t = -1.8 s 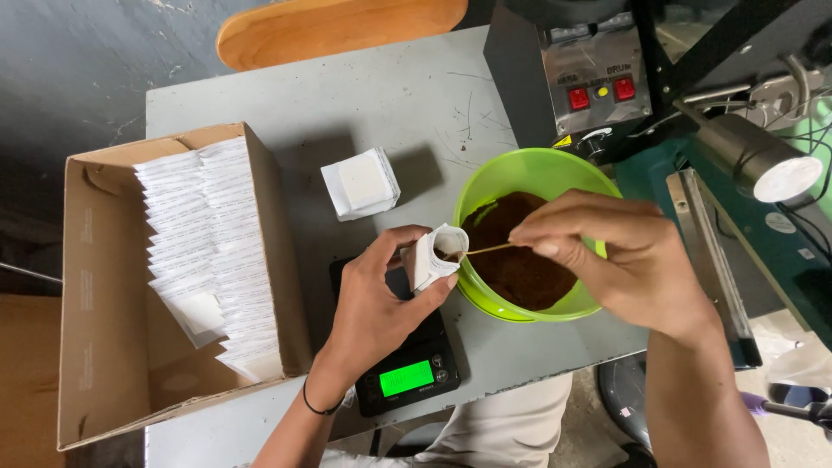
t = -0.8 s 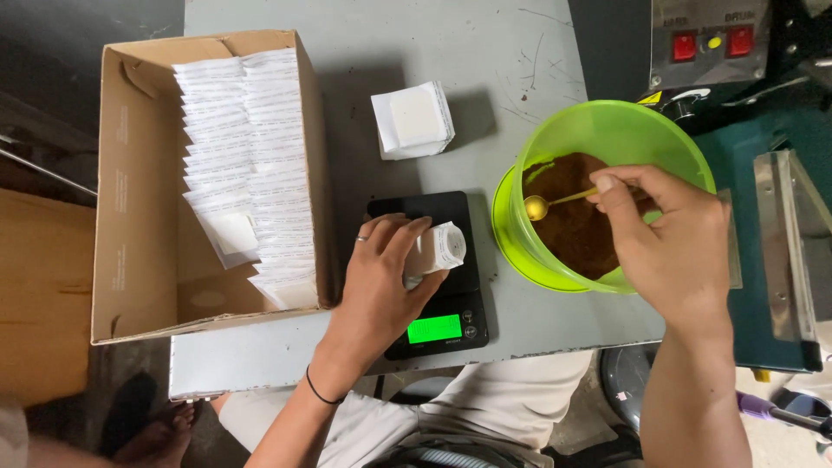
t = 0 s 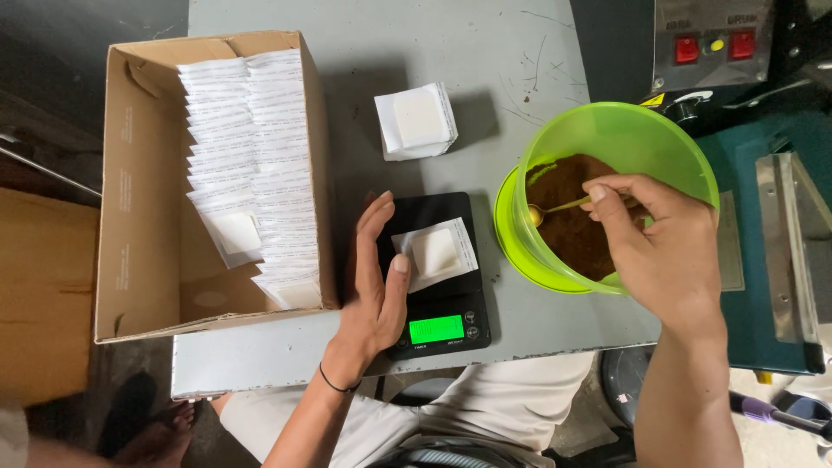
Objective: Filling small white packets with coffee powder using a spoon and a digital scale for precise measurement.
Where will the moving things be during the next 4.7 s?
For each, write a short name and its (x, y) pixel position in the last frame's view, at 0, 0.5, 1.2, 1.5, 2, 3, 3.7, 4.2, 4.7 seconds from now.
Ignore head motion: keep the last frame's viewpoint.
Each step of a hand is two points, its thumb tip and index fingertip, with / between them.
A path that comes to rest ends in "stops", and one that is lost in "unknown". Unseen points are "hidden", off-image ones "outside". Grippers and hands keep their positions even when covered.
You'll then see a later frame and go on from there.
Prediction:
small gold spoon: (569, 205) (567, 207) (605, 193) (602, 189) (580, 199) (551, 220) (605, 227) (598, 243) (584, 249)
white filter packet: (435, 252) (435, 252) (451, 251) (451, 250) (470, 230) (488, 216) (441, 242) (431, 244) (433, 244)
left hand: (398, 259)/(395, 210) (402, 267)/(392, 217) (449, 280)/(433, 206) (435, 277)/(438, 213) (470, 255)/(465, 207) (489, 245)/(484, 193) (434, 261)/(430, 212) (401, 258)/(394, 208) (426, 264)/(413, 214)
right hand: (601, 193)/(591, 188) (601, 194)/(584, 191) (634, 186)/(623, 180) (628, 179)/(615, 174) (596, 184)/(578, 189) (604, 232)/(575, 230) (585, 219)/(572, 216) (571, 243)/(563, 242) (580, 236)/(588, 268)

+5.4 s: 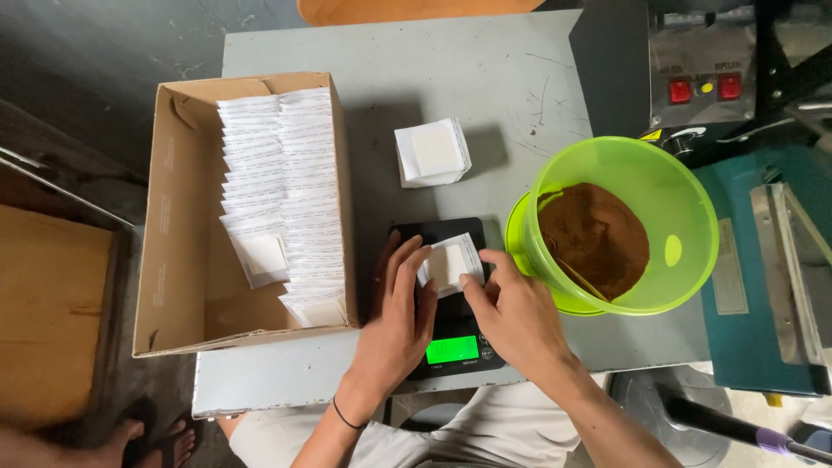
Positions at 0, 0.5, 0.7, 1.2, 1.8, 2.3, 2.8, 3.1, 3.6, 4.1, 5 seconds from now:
white filter packet: (450, 264) (443, 260) (439, 267) (419, 272) (285, 262) (227, 282) (292, 317) (297, 321) (305, 314) stops
left hand: (430, 287)/(431, 254) (436, 288)/(411, 233) (435, 283)/(427, 240) (446, 296)/(436, 261) (270, 280)/(259, 283) (212, 302)/(153, 315) (237, 317)/(251, 302) (276, 307)/(265, 312) (274, 302)/(266, 306) (257, 329)/(254, 322) (264, 306)/(269, 306)
right hand: (466, 279)/(480, 257) (459, 270)/(461, 270) (456, 257)/(462, 259) (435, 245)/(441, 227) (294, 248)/(295, 242) (225, 272)/(246, 269) (294, 316)/(313, 324) (308, 311)/(342, 326) (324, 310)/(340, 319) (324, 302)/(343, 306) (321, 309)/(338, 309)

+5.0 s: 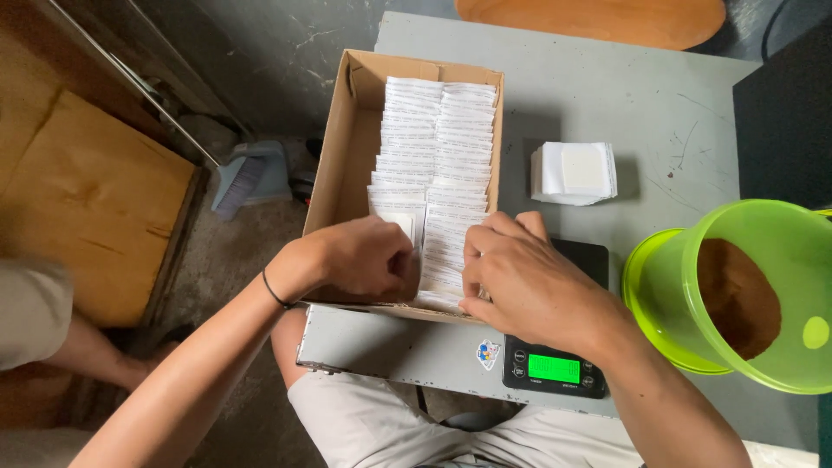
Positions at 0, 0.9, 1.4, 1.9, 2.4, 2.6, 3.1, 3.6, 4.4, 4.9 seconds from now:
white filter packet: (577, 169) (577, 169) (577, 169) (580, 170) (576, 171) (576, 172) (579, 172) (582, 167) (599, 164) (604, 177)
left hand: (402, 284)/(400, 284) (399, 245)/(396, 143) (396, 260)/(396, 145) (514, 188)/(527, 147) (564, 203)/(568, 153) (564, 204)/(564, 166) (574, 201)/(569, 169) (590, 190)/(581, 163) (627, 165)/(609, 176) (651, 180)/(636, 186)
right hand: (469, 303)/(490, 308) (467, 269)/(475, 266) (478, 260)/(486, 265) (603, 183)/(618, 174) (598, 182)/(631, 162) (600, 183)/(631, 161) (602, 184)/(636, 160) (636, 171)/(640, 176) (653, 186)/(657, 167) (649, 198)/(653, 179)

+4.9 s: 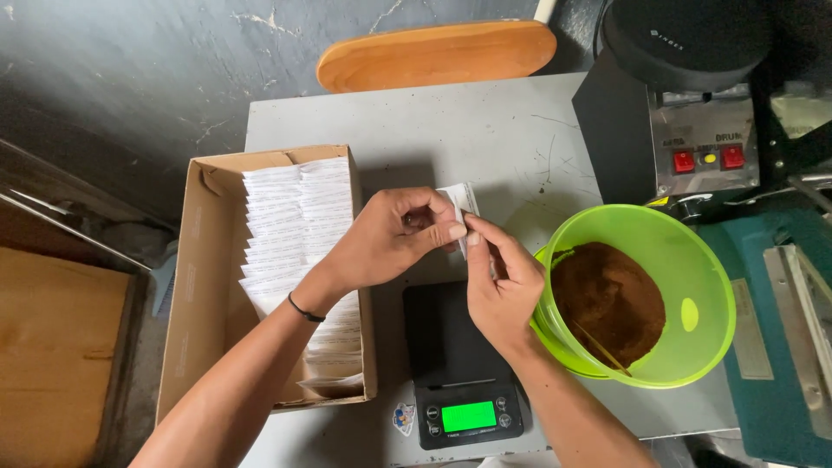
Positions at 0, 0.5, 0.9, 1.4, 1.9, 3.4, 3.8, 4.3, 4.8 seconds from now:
small gold spoon: (602, 347) (602, 347) (602, 347) (602, 347) (602, 347) (602, 347) (624, 348) (630, 284) (646, 287)
white filter packet: (451, 218) (453, 219) (452, 216) (449, 216) (457, 255) (532, 317) (540, 320) stops
left hand: (461, 226)/(455, 232) (458, 227)/(453, 237) (458, 234)/(449, 237) (457, 238)/(445, 238) (448, 275)/(439, 264) (542, 331)/(537, 290) (545, 341)/(545, 282) (542, 339)/(534, 293) (551, 341)/(538, 292)
right hand: (478, 237)/(474, 219) (457, 244)/(471, 217) (476, 232)/(482, 223) (476, 240)/(462, 233) (458, 266)/(456, 274) (596, 312)/(588, 290) (616, 328)/(682, 356) (628, 274)/(623, 277) (649, 272)/(635, 278)

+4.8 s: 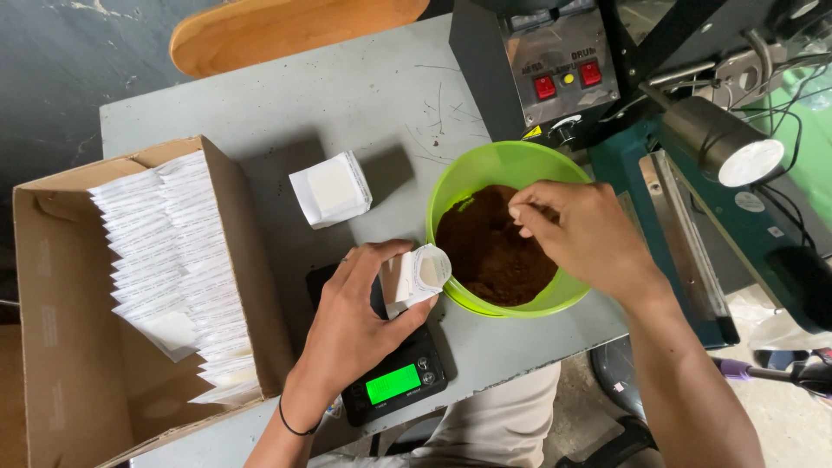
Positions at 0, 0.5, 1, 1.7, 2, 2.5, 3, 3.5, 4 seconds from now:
small gold spoon: (512, 224) (512, 217) (532, 192) (520, 195) (485, 240) (533, 185) (456, 259) (492, 224) (516, 203)
white filter packet: (416, 276) (418, 266) (433, 249) (420, 255) (416, 259) (422, 252) (425, 251) (418, 258) (405, 246)
left hand: (429, 299)/(410, 253) (433, 291)/(410, 242) (451, 273)/(418, 224) (436, 277)/(404, 236) (434, 281)/(403, 238) (441, 275)/(408, 229) (445, 273)/(413, 231) (435, 279)/(404, 231) (432, 260)/(396, 227)
right hand: (516, 208)/(509, 216) (530, 197)/(520, 208) (568, 160)/(554, 169) (549, 179)/(541, 176) (490, 225)/(480, 236) (567, 157)/(553, 159) (496, 257)/(469, 271) (504, 207)/(493, 204) (534, 187)/(522, 184)

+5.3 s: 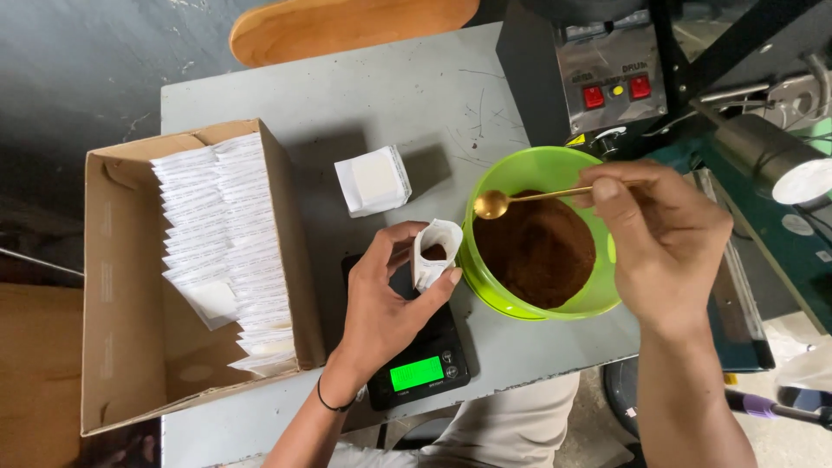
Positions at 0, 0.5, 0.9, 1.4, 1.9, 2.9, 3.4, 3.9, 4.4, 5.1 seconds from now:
small gold spoon: (549, 195) (520, 227) (510, 241) (508, 246) (504, 251) (542, 216) (511, 276) (512, 254) (484, 276) (504, 254)
white filter packet: (435, 254) (399, 280) (404, 294) (396, 296) (396, 296) (413, 284) (455, 275) (460, 274) (461, 278) (453, 274)
left hand: (456, 273)/(431, 233) (417, 300)/(388, 261) (422, 311)/(396, 266) (372, 318)/(360, 274) (378, 318)/(363, 274) (411, 304)/(404, 255) (454, 295)/(440, 245) (461, 292)/(447, 245) (459, 296)/(448, 249) (456, 297)/(443, 248)
right hand: (600, 181)/(593, 174) (548, 213)/(539, 210) (528, 227)/(520, 224) (520, 239)/(512, 231) (515, 245)/(509, 237) (565, 217)/(559, 210) (538, 287)/(527, 272) (549, 237)/(537, 231) (498, 270)/(489, 268) (537, 242)/(527, 236)

